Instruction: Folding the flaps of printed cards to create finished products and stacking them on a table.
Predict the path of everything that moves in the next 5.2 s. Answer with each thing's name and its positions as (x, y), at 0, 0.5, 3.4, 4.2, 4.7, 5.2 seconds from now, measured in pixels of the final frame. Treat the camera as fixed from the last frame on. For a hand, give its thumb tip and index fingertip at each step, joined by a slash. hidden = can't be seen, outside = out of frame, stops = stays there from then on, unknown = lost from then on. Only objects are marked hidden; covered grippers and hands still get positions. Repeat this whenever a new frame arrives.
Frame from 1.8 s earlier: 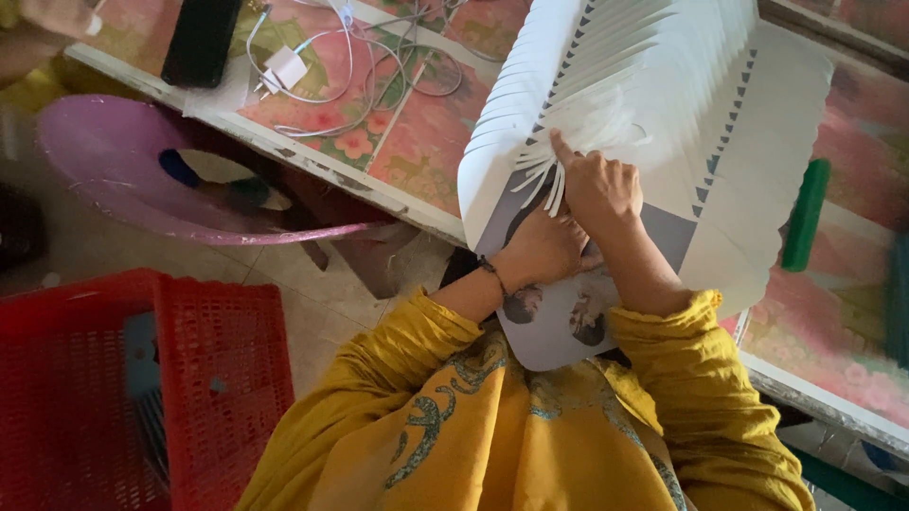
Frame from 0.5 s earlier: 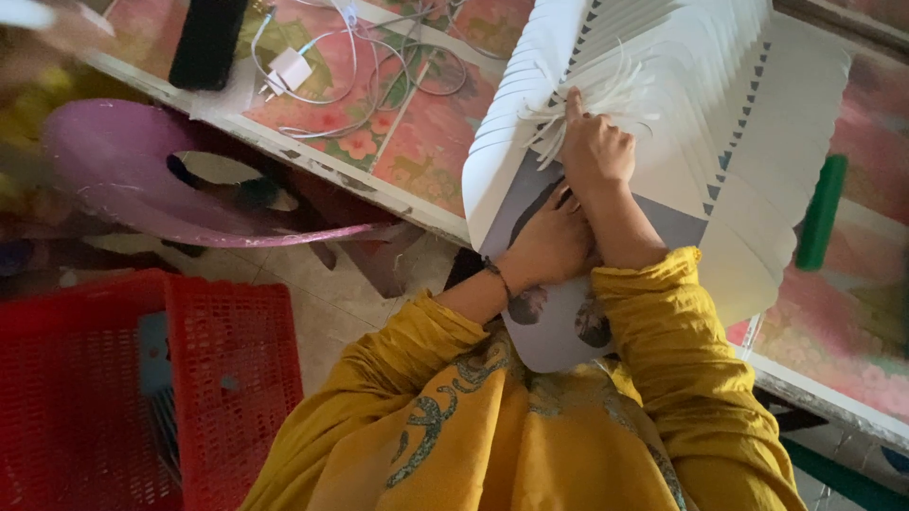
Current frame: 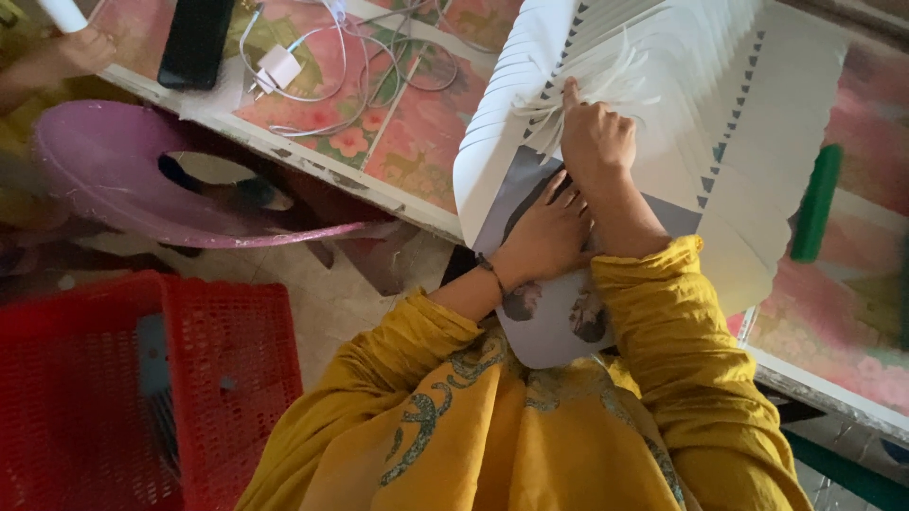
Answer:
teal envelope card with couple photo: (585, 244) (585, 244) (585, 244) (585, 244) (585, 244) (589, 263)
left hand: (609, 257)/(609, 200) (610, 260)/(605, 192) (616, 268)/(620, 198) (619, 264)/(617, 196) (613, 273)/(617, 204) (554, 213)/(551, 159)

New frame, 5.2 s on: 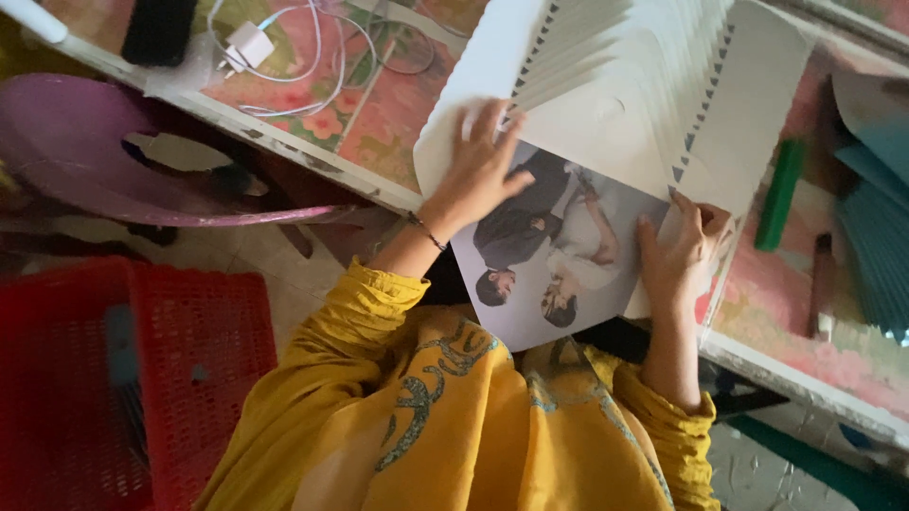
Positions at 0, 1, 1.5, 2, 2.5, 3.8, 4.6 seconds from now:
left hand: (528, 177)/(526, 119) (497, 166)/(494, 133) (487, 160)/(496, 143) (445, 179)/(438, 131) (535, 243)/(533, 183) (507, 224)/(524, 186) (555, 242)/(611, 200)
right hand: (646, 220)/(677, 197) (648, 221)/(678, 195) (645, 226)/(666, 206) (683, 290)/(732, 263) (592, 268)/(640, 235) (526, 268)/(539, 202) (519, 277)/(545, 232)

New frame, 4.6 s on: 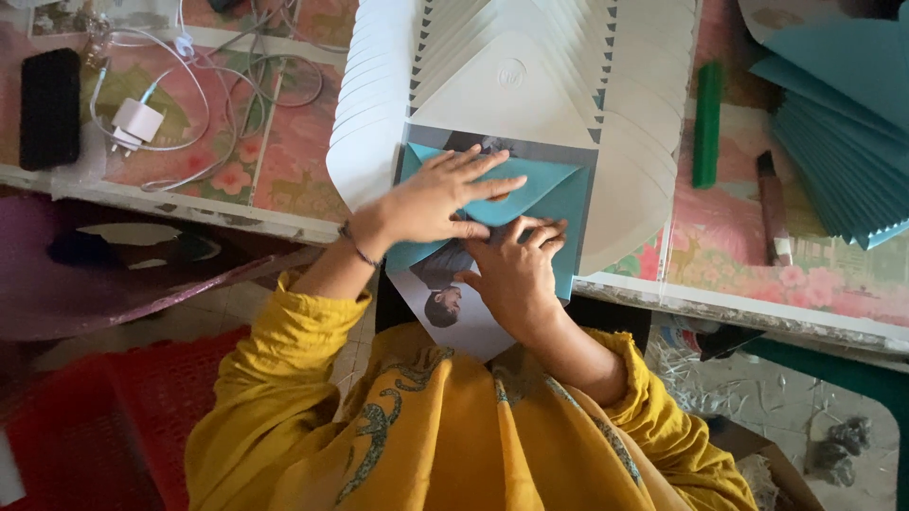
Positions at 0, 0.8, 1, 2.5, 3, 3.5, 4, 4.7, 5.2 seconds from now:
teal envelope card with couple photo: (490, 220) (489, 212) (487, 211) (892, 69) hidden hidden hidden hidden hidden
left hand: (483, 237)/(526, 180) (487, 228)/(499, 171) (464, 207)/(440, 140) (438, 338)/(470, 312) (421, 180)/(402, 158) (411, 180)/(403, 173) (377, 220)/(366, 191) (466, 254)/(438, 194) (451, 248)/(442, 197)
right hand: (462, 279)/(477, 227) (492, 197)/(508, 147) (494, 204)/(536, 146) (781, 169)/(788, 149) (583, 190)/(596, 173) (588, 195)/(592, 184) (626, 243)/(649, 228) (508, 260)/(537, 219) (463, 307)/(459, 236)

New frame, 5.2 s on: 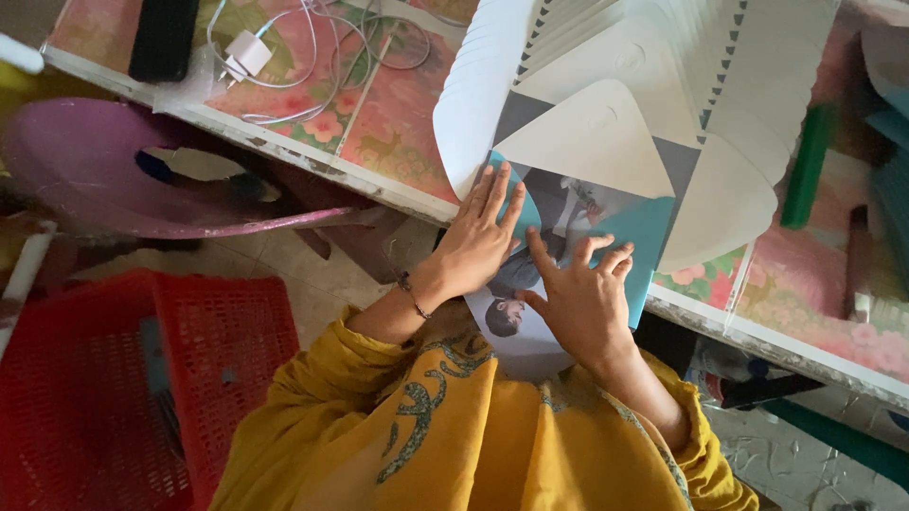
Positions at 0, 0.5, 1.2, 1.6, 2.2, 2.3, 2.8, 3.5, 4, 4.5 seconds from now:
teal envelope card with couple photo: (560, 241) (563, 240) (560, 233) (561, 233) outside (292, 11) (309, 41) stops
teal envelope card with couple photo: hidden hidden (588, 152) (588, 152) (583, 190) (582, 193) (589, 214) (567, 235) stops
left hand: (519, 239)/(523, 187) (560, 147)/(553, 117) (571, 251)/(600, 203) (557, 237)/(558, 166) (303, 41)/(269, 29) (307, 53)/(243, 57) (529, 153)/(529, 103) (510, 170)/(497, 140) (487, 182)/(493, 146) (531, 234)/(526, 170)
right hand: (522, 298)/(536, 227) (523, 290)/(537, 228) (576, 226)/(597, 193) (597, 241)/(633, 198) (715, 248)/(704, 268) (711, 256)/(702, 279) (759, 257)/(757, 269) (671, 215)/(689, 190) (673, 239)/(695, 199) (648, 257)/(678, 236)

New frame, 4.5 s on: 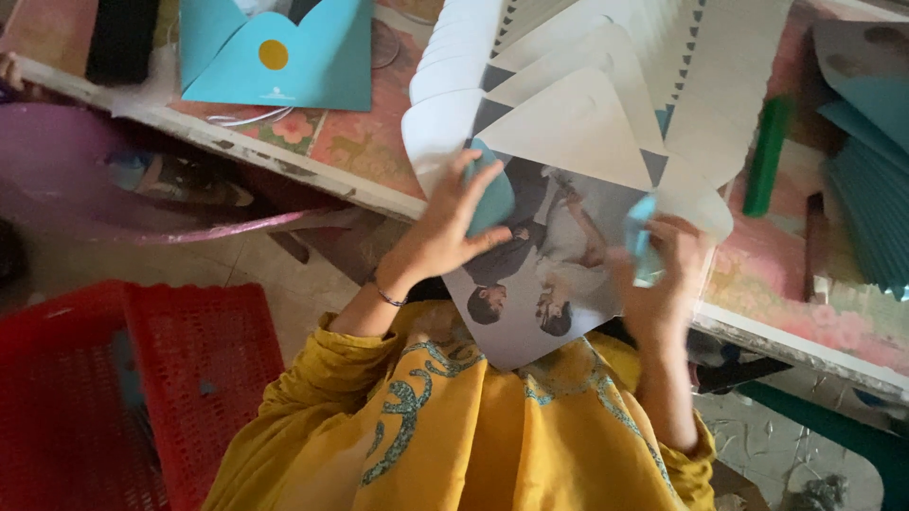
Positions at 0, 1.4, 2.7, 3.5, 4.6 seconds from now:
teal envelope card with couple photo: (547, 236) (553, 228) (552, 213) (542, 219) (262, 48)
teal envelope card with couple photo: hidden hidden (566, 145) (566, 145) (551, 223)
left hand: (508, 230)/(500, 167) (498, 222)/(515, 177) (560, 232)/(589, 196) (520, 208)/(522, 149) (349, 103)/(317, 74)
right hand: (622, 249)/(649, 227) (501, 284)/(520, 219) (553, 269)/(563, 228) (584, 220)/(621, 180) (700, 259)/(697, 283)

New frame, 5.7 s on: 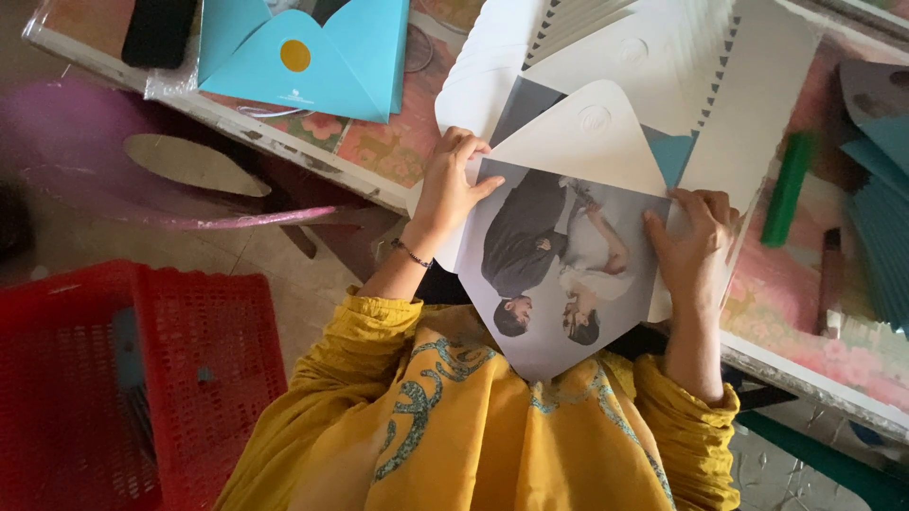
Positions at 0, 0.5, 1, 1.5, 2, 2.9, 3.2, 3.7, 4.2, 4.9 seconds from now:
teal envelope card with couple photo: (560, 244) (562, 242) (569, 245) (563, 248) (560, 249) (566, 238) (565, 242) (563, 239) (563, 233) (549, 217)
left hand: (502, 183)/(486, 154) (497, 187)/(488, 165) (455, 209)/(436, 149) (540, 256)/(527, 186) (527, 249)/(528, 195) (528, 244)/(527, 192) (531, 175)/(536, 133) (584, 260)/(617, 206) (569, 244)/(585, 195) (517, 184)/(510, 145)
right hand: (651, 213)/(673, 191) (656, 212)/(675, 194) (685, 256)/(746, 211) (593, 274)/(629, 233) (583, 268)/(612, 239) (529, 282)/(552, 225) (516, 289)/(534, 231) (522, 289)/(539, 243) (567, 219)/(599, 180) (708, 250)/(721, 244)

